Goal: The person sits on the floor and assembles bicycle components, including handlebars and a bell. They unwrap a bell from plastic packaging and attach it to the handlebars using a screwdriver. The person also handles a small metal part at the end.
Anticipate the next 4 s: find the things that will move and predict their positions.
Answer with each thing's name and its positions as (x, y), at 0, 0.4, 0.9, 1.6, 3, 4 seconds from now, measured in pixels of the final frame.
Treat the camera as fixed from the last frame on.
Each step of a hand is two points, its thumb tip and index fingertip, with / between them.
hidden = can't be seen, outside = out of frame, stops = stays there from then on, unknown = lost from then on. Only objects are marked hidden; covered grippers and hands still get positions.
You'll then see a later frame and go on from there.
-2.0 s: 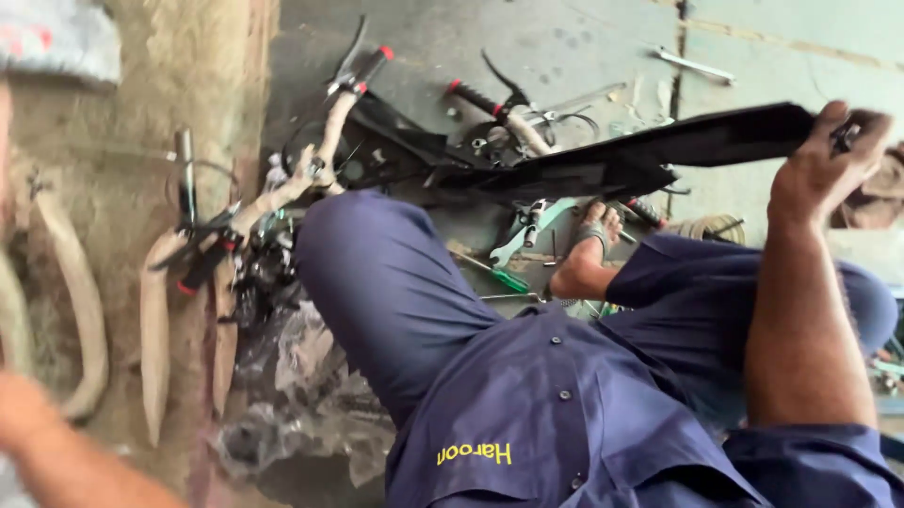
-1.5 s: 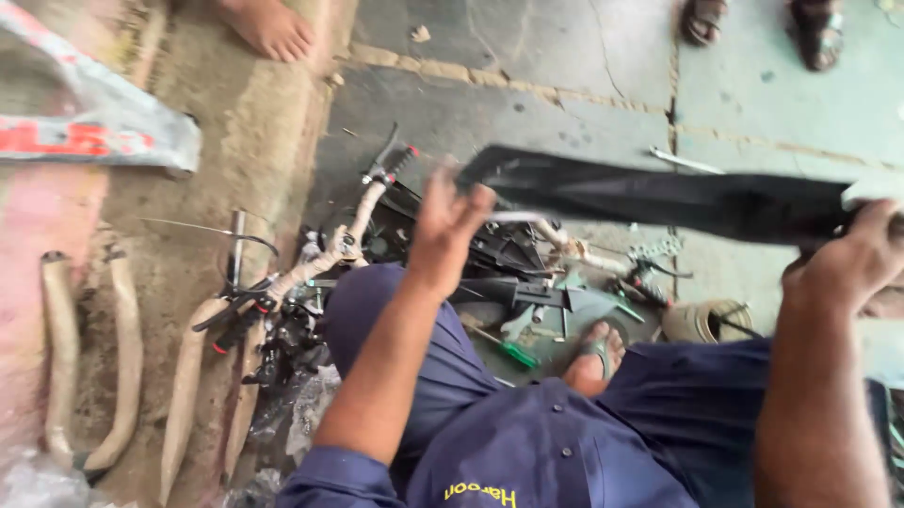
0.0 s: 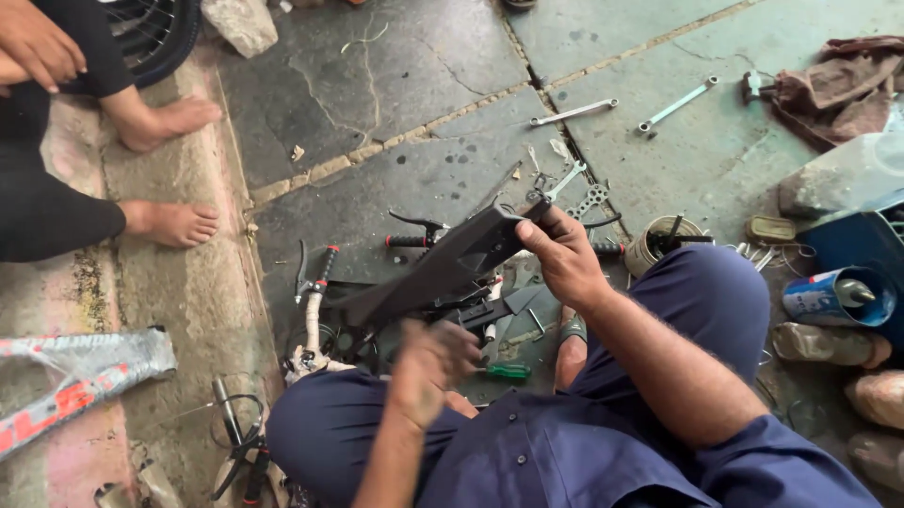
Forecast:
black plastic mudguard with bracket: (435, 271) (465, 316) (492, 324) (486, 335) (390, 318) (375, 331)
long green-handled screwdriver: (492, 371) (492, 371) (492, 371) (492, 371) (508, 360) (466, 355)
left hand: (394, 321)/(448, 327) (391, 328)/(208, 311) (466, 272)/(471, 267) (474, 320)/(441, 264) (382, 316)/(350, 286) (375, 326)/(363, 314)
right hand: (527, 224)/(515, 219) (506, 262)/(505, 257) (495, 299)/(496, 271) (480, 304)/(464, 286) (534, 377)/(530, 376) (542, 373)/(518, 346)

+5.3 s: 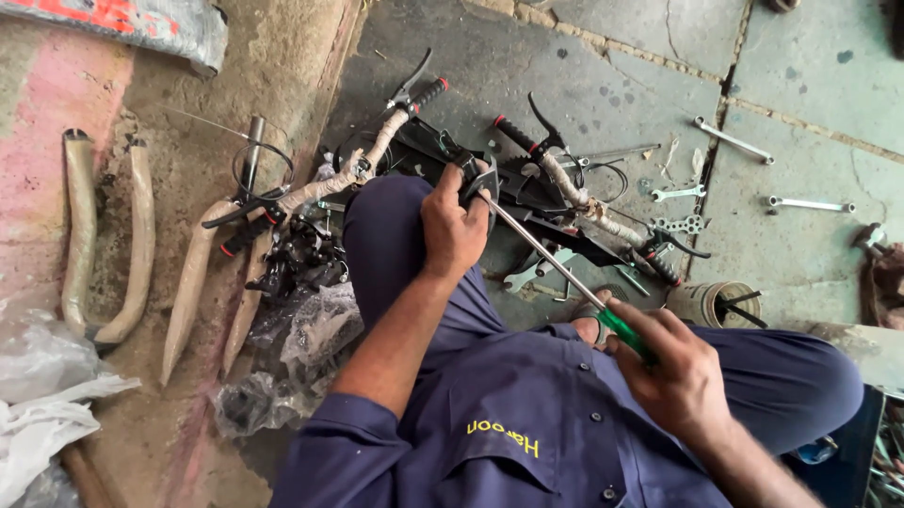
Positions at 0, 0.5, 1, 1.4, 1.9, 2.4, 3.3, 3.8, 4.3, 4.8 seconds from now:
black plastic mudguard with bracket: (482, 195) (481, 190) (486, 183) (496, 211) (488, 254) (468, 217) (468, 225) (461, 220) (454, 215) (517, 225)
long green-handled screwdriver: (576, 286) (577, 288) (579, 275) (640, 286) (648, 290) outside outside (647, 260) (539, 275) (621, 278)
left hand: (484, 183)/(482, 167) (486, 182)/(481, 170) (490, 185)/(486, 163) (486, 201)/(475, 181) (481, 236)/(470, 223) (462, 214)/(457, 196) (461, 208)/(454, 191) unknown
right hand: (612, 343)/(613, 298) (613, 346)/(602, 310) (618, 342)/(609, 298) (674, 359)/(681, 302) (658, 345)/(660, 298) outside (872, 271)/outside unknown

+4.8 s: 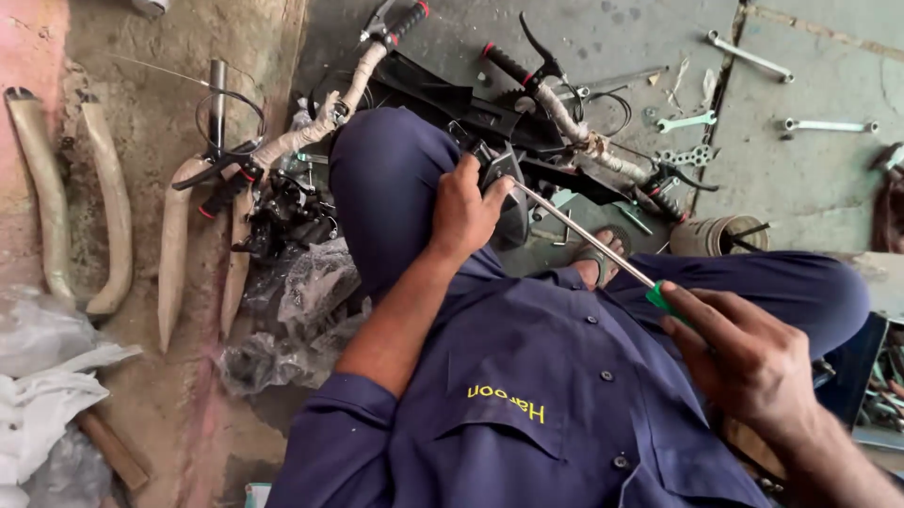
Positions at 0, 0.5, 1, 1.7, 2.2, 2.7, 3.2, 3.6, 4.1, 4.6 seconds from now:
black plastic mudguard with bracket: (507, 198) (506, 194) (506, 189) (496, 193) (503, 196) (522, 195) (526, 196) stops
long green-handled screwdriver: (621, 264) (616, 256) (606, 258) (622, 241) (645, 271) (634, 277) stops
left hand: (511, 179)/(492, 167) (512, 174)/(495, 162) (511, 171)/(496, 158) (501, 160)/(483, 144) (516, 171)/(487, 161) (531, 192)/(498, 186) (536, 193)/(508, 186) stops
right hand: (670, 321)/(669, 286) (665, 317)/(655, 272) (677, 323)/(634, 278) (653, 306)/(663, 247) (671, 341)/(683, 290) (675, 343)/(675, 294) (666, 338)/(667, 293) (674, 332)/(674, 288) (675, 334)/(680, 294) (675, 328)/(681, 304)

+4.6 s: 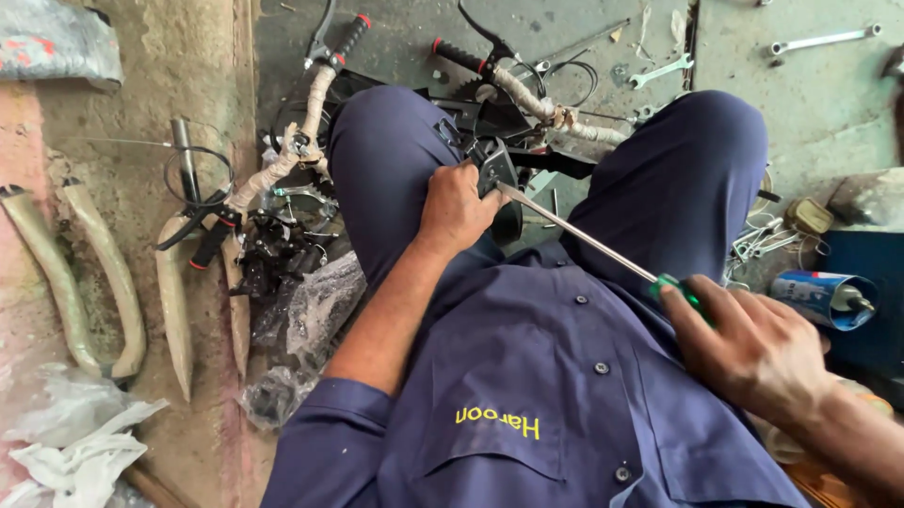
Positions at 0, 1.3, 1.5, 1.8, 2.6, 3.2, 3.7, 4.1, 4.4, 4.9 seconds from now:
black plastic mudguard with bracket: (501, 188) (507, 188) (508, 191) (509, 188) (512, 193) (506, 193) (510, 201) (512, 202) (512, 200) (526, 195)
long green-handled screwdriver: (619, 258) (620, 256) (618, 265) (626, 262) (631, 260) (625, 254) (641, 263) (636, 264) (632, 268) (664, 249)
left hand: (511, 188)/(477, 190) (515, 187)/(496, 180) (517, 187)/(493, 183) (518, 189)/(498, 181) (519, 190)/(495, 190) (513, 185)/(485, 190) (525, 185)/(501, 183) (524, 178)/(504, 175) stops
right hand: (675, 311)/(675, 286) (677, 309)/(670, 278) (679, 305)/(672, 278) (680, 296)/(680, 281) (687, 322)/(670, 290) (671, 315)/(661, 274) (689, 328)/(689, 281) (689, 330)/(686, 273) (688, 335)/(679, 279) (711, 318)/(708, 270)

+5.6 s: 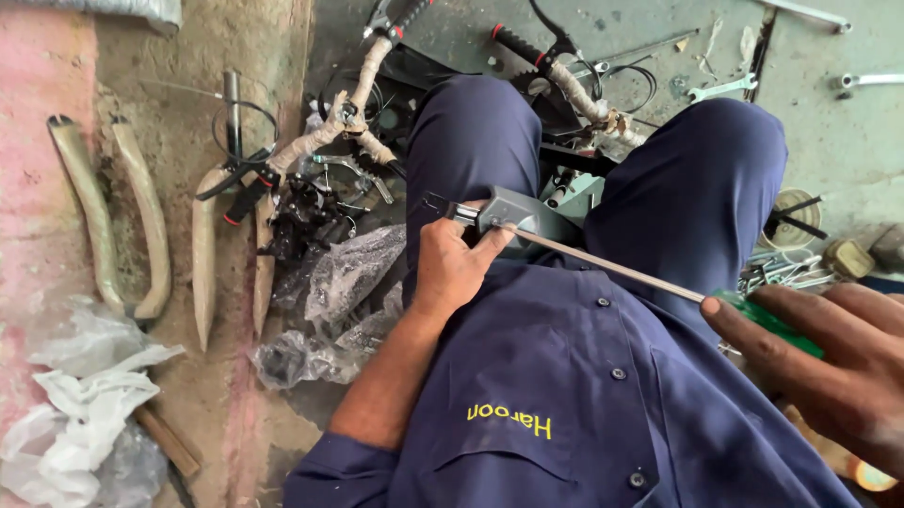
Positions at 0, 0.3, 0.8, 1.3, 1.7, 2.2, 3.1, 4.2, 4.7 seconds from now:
long green-handled screwdriver: (667, 286) (671, 284) (670, 284) (687, 291) (693, 289) (677, 294) (670, 284) (672, 291) (677, 299)
right hand: (747, 372)/(707, 302) (748, 375)/(698, 302) (745, 394)/(700, 307) (777, 382)/(721, 314) (779, 334)/(744, 281) (758, 371)/(718, 313) (763, 345)/(705, 309) (750, 363)/(717, 301) (761, 375)/(713, 328)

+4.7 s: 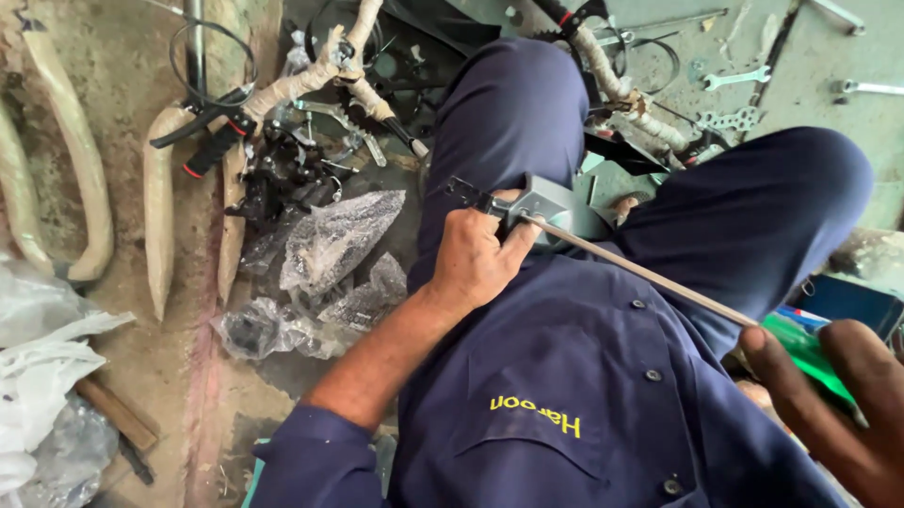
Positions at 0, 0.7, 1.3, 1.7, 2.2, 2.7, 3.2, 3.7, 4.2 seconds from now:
long green-handled screwdriver: (706, 302) (719, 281) (707, 298) (706, 295) (714, 297) (698, 305) (693, 307) (710, 315) (703, 299)
left hand: (538, 219)/(530, 199) (545, 231)/(530, 198) (543, 223)/(529, 199) (545, 227)/(529, 197) (546, 231)/(534, 205) (546, 229)/(535, 204) (549, 230)/(540, 206) (561, 238)/(548, 212) (552, 231)/(541, 207)
right hand: (781, 383)/(748, 336) (800, 333)/(796, 281) (777, 356)/(771, 302) (774, 355)/(770, 300) (773, 375)/(765, 342) (759, 377)/(740, 319) (761, 366)/(734, 339) (802, 375)/(746, 348) (762, 360)/(754, 292)

